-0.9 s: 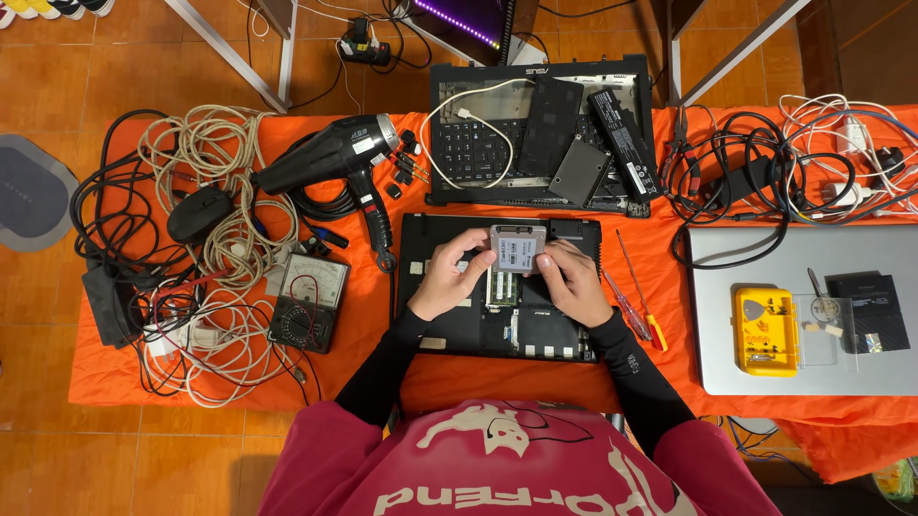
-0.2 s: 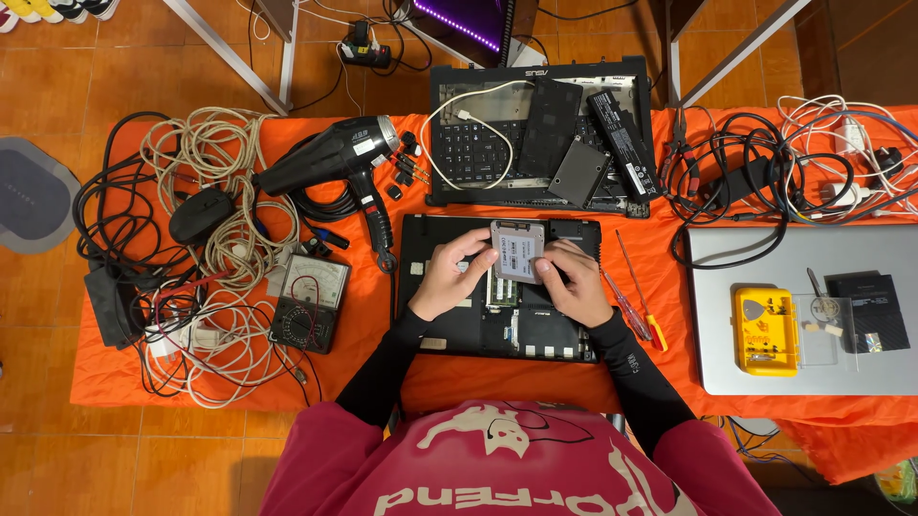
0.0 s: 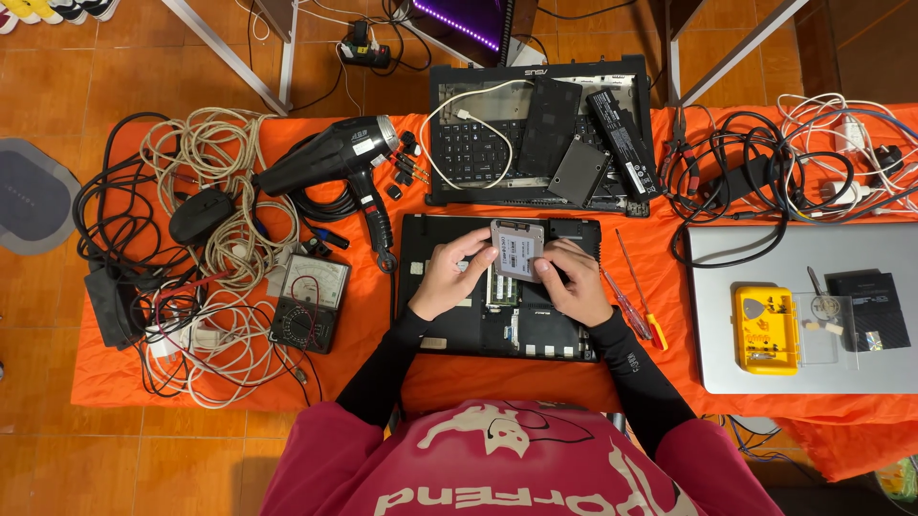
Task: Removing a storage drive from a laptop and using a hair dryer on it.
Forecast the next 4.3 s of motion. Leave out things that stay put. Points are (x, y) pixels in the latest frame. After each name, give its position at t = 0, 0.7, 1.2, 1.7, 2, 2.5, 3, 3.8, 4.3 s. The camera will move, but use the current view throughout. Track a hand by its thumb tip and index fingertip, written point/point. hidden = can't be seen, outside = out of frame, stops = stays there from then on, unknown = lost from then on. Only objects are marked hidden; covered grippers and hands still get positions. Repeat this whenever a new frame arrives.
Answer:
left hand: (495, 252)/(499, 230) (496, 255)/(501, 224) (497, 259)/(504, 234) (497, 259)/(503, 234) (496, 259)/(503, 234) (497, 260)/(503, 234) (494, 254)/(501, 230) (495, 257)/(501, 234) (488, 258)/(478, 216)
right hand: (537, 262)/(537, 261) (545, 255)/(543, 259) (548, 253)/(546, 261) (547, 253)/(545, 261) (547, 253)/(545, 263) (546, 253)/(546, 263) (542, 256)/(539, 258) (544, 251)/(540, 239) (555, 245)/(549, 240)

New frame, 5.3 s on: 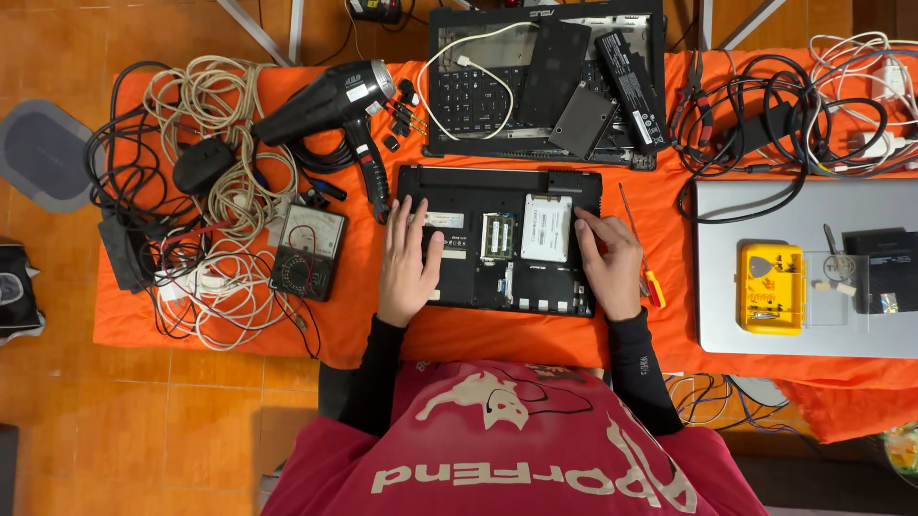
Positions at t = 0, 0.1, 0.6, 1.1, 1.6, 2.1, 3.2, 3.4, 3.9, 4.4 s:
right hand: (579, 224)/(578, 209) (578, 224)/(577, 211) (579, 227)/(575, 214) (576, 227)/(575, 213) (580, 225)/(576, 211) (581, 227)/(577, 212) (580, 230)/(578, 217) (581, 231)/(580, 218) (554, 246)/(577, 207) (577, 241)/(586, 221)

